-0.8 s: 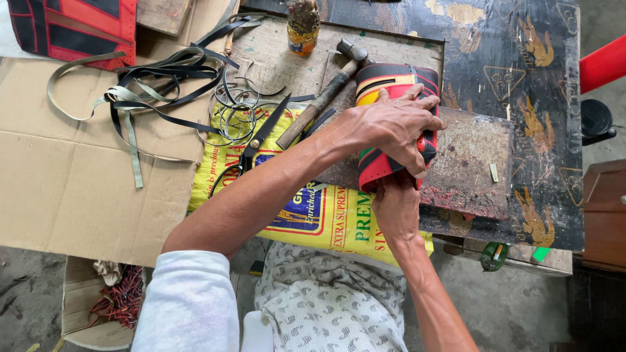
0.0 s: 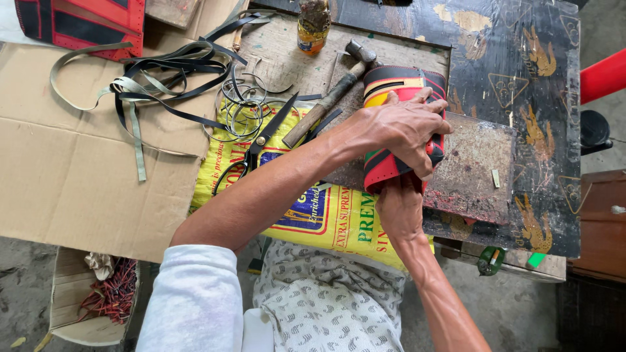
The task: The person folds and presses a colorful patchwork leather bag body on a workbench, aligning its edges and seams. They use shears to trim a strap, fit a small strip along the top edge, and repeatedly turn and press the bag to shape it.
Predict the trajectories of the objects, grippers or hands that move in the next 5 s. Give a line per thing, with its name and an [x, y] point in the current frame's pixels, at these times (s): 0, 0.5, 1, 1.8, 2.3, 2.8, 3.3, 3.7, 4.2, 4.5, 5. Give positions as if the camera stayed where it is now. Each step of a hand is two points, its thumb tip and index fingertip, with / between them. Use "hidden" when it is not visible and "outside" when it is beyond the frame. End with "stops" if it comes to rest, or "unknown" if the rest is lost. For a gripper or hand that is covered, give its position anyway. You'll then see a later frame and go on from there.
colorful patchwork leather bag body: [403, 129] [405, 129] [410, 130] [408, 130] [408, 129] [411, 129] [412, 130] [413, 127] [417, 117] [424, 119] [408, 115]
left hand: [419, 177]/[445, 133] [422, 177]/[449, 128] [426, 176]/[449, 133] [424, 179]/[450, 138] [423, 176]/[449, 133] [428, 180]/[456, 133] [429, 175]/[453, 131] [432, 173]/[457, 123] [432, 159]/[447, 116] [447, 56]/[423, 67] [416, 32]/[405, 46]
right hand: [386, 190]/[386, 167] [388, 211]/[385, 185] [389, 197]/[389, 180] [382, 186]/[387, 163] [389, 215]/[389, 186] [390, 210]/[394, 181] [387, 216]/[392, 181] [384, 206]/[389, 179] [389, 187]/[389, 167] [394, 180]/[391, 160] [391, 195]/[386, 173]

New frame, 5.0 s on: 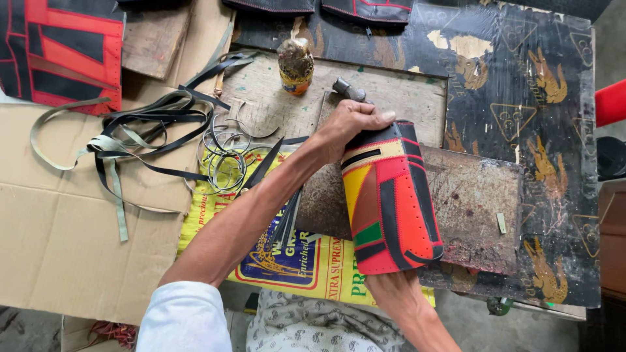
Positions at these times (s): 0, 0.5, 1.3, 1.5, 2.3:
colorful patchwork leather bag body: [390, 198] [394, 188] [393, 181] [388, 179] [399, 194]
left hand: [393, 114]/[382, 127] [381, 109]/[381, 121] [414, 104]/[400, 115] [403, 103]/[393, 116] [412, 107]/[390, 122]
right hand: [377, 277]/[370, 253] [385, 236]/[383, 213] [372, 216]/[381, 189] [372, 239]/[369, 218] [408, 309]/[408, 277]

